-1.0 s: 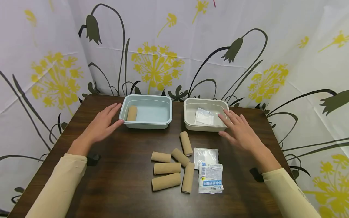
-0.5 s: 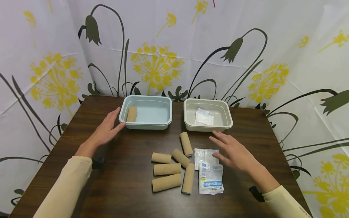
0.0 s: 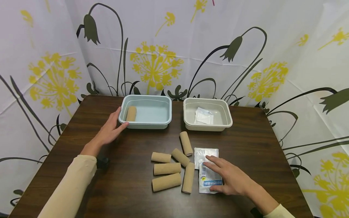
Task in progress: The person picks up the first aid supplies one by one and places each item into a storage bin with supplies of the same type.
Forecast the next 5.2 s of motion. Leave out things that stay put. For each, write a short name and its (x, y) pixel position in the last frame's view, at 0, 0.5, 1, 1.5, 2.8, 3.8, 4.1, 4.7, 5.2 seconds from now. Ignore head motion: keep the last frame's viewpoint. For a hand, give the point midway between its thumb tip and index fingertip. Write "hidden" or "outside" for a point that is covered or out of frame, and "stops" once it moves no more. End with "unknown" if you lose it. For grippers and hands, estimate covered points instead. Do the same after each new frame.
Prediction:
white and blue printed dressing packet: (210, 179) (210, 179) (210, 178) (209, 177) (216, 126) (213, 116) (213, 115) (210, 113) (210, 116)
right hand: (199, 174) (199, 182) (199, 180) (199, 178) (206, 125) (204, 116) stops

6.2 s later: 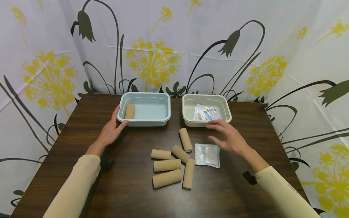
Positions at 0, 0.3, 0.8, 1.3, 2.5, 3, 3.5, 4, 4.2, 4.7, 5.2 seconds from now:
silvery white gauze packet: (207, 155) (207, 155) (207, 155) (207, 154) (206, 145) (203, 131) (201, 117) (199, 112) stops
right hand: (201, 133) (197, 152) (199, 155) (199, 155) (199, 149) (196, 136) (194, 122) (193, 115) (193, 114) (194, 110) (193, 111)

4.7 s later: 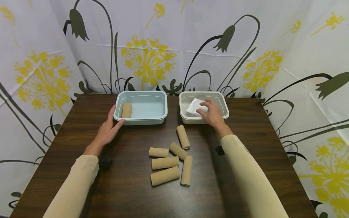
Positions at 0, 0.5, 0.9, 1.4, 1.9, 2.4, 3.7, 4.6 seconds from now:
tan bandage roll: (165, 176) (165, 176) (165, 176) (165, 176) (165, 176) (165, 176) (164, 180) (163, 144)
right hand: (191, 108) (190, 108) (188, 110) (177, 138) (163, 172) (160, 176) (158, 177) (159, 145)

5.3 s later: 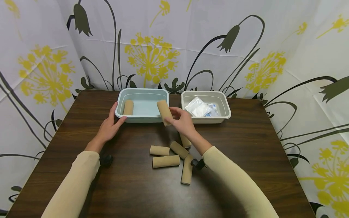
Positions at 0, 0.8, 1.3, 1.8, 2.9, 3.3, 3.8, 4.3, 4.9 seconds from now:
tan bandage roll: (165, 113) (166, 104) (138, 106) stops
tan bandage roll: (187, 170) (187, 170) (187, 170) (187, 170) (186, 169) (187, 174) (187, 173) (185, 173) (183, 150)
right hand: (161, 113) (160, 104) (161, 106) (161, 119) (179, 167) (180, 170) (180, 171) (180, 171) (177, 149)

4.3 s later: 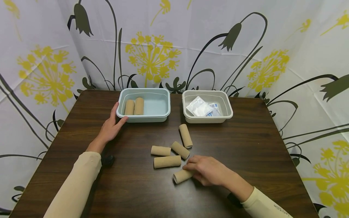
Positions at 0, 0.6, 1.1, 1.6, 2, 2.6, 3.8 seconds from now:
tan bandage roll: (187, 174) (184, 150) (175, 128) (168, 115) (167, 106) (149, 107) (149, 107)
right hand: (182, 171) (179, 150) (169, 128) (163, 115) (162, 106) (161, 105) (183, 134)

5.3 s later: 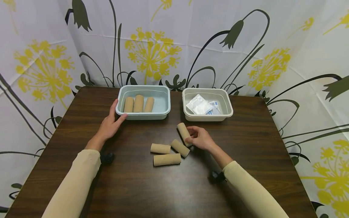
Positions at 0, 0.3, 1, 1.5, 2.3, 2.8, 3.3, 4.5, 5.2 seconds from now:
tan bandage roll: (185, 134) (185, 133) (179, 119) (174, 111) (167, 101) (158, 107) stops
right hand: (179, 134) (180, 132) (176, 120) (169, 111) (163, 102) (165, 108) (171, 127) (173, 146) (173, 146)

